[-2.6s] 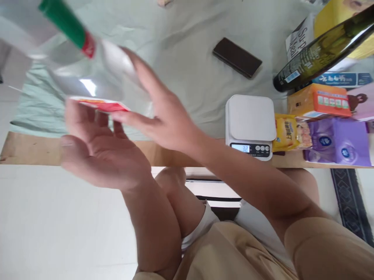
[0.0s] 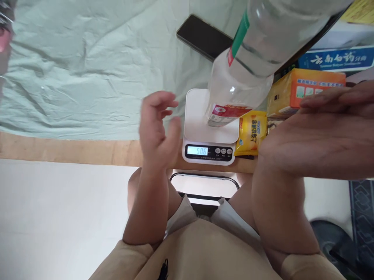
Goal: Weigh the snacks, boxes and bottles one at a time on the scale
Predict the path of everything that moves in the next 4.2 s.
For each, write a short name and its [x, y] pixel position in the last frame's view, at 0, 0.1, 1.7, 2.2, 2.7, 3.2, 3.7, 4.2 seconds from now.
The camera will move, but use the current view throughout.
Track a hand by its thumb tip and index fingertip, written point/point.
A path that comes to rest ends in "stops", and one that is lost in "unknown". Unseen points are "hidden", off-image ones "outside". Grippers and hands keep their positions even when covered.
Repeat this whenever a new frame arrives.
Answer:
clear bottle with red label: [245, 70] [245, 70] [327, 35] [297, 59] [300, 64] stops
left hand: [183, 120]/[174, 95] [207, 135]/[193, 86] [284, 103]/outside [274, 101]/[302, 29] [228, 74]/[241, 65] [212, 123]/[227, 120] [210, 125]/[227, 121] [211, 123]/[218, 125]
right hand: outside/[336, 96] outside/[334, 104] unknown

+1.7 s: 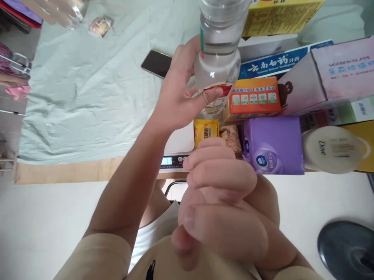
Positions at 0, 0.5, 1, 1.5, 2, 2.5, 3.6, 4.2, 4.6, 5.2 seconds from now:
clear bottle with red label: [217, 66] [219, 79] [222, 83] stops
yellow soap packet: [206, 131] [206, 131] [206, 131] [206, 131] [200, 140] [204, 143] hidden [186, 139] [157, 134] [163, 134]
left hand: [213, 118]/[210, 39] [215, 114]/[216, 57] [140, 111]/[146, 105] [141, 146]/[149, 144] [131, 150]/[142, 146] [130, 149]/[143, 148] [141, 148]/[149, 150] [170, 151]/[170, 138] [157, 142]/[148, 126] [154, 135]/[161, 132]

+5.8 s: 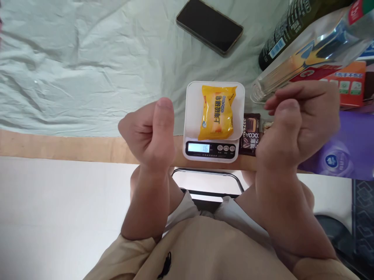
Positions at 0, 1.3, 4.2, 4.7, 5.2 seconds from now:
yellow soap packet: [217, 112] [218, 112] [164, 122] stops
pastry snack in clear wrapper: [267, 127] [267, 127] [272, 132] [289, 149] [240, 121]
left hand: [167, 85]/[156, 136] [204, 115]/[203, 113] [272, 162]/[263, 172] [274, 151]/[267, 157] [255, 130]/[230, 108]
right hand: [277, 103]/[264, 96] [232, 114]/[228, 109] [262, 137]/[269, 123] unknown

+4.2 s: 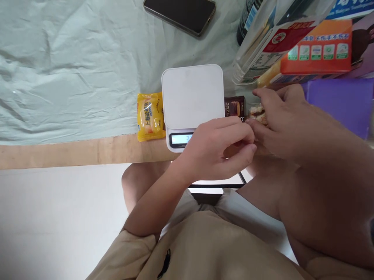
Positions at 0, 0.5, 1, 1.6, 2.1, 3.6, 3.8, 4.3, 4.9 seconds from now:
pastry snack in clear wrapper: [257, 115] [261, 126] [191, 99] [186, 91] [170, 94] [173, 86] [139, 88] [120, 113] [124, 116]
left hand: [250, 144]/[241, 156] [249, 131]/[243, 139] [217, 108]/[191, 89] [180, 90]/[176, 88] [113, 72]/[149, 94] [192, 106]/[173, 89] [161, 100]/[129, 84] [129, 124]/[112, 108] [149, 105]/[154, 120]

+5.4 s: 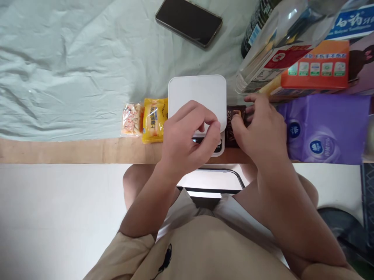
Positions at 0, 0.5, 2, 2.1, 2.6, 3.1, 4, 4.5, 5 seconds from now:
brown cocoa biscuit packet: [236, 125] [245, 113] [183, 107] [183, 107] [191, 105] [159, 88] [128, 118] [131, 116] [131, 116]
left hand: [213, 123]/[215, 135] [211, 123]/[214, 127] [142, 103]/[141, 118] [143, 109]/[143, 127] [184, 104]/[191, 110] [156, 107]/[161, 99] [125, 131]/[117, 125] [124, 111]/[111, 104] [293, 144]/[288, 135]
right hand: [236, 117]/[242, 101] [250, 111]/[257, 87] [236, 104]/[227, 101] [235, 104]/[226, 100] [210, 114]/[209, 107] [182, 119]/[178, 107] [194, 107]/[178, 98] [206, 105]/[189, 96] outside

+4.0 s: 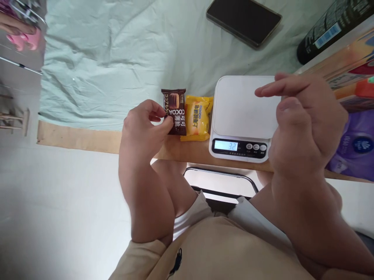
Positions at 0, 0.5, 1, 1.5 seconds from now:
purple tissue pack: [355, 146] [355, 146] [355, 146] outside
left hand: [167, 124]/[164, 118] [172, 104]/[164, 96] outside outside
right hand: [279, 106]/[257, 94] [307, 103]/[278, 92] unknown

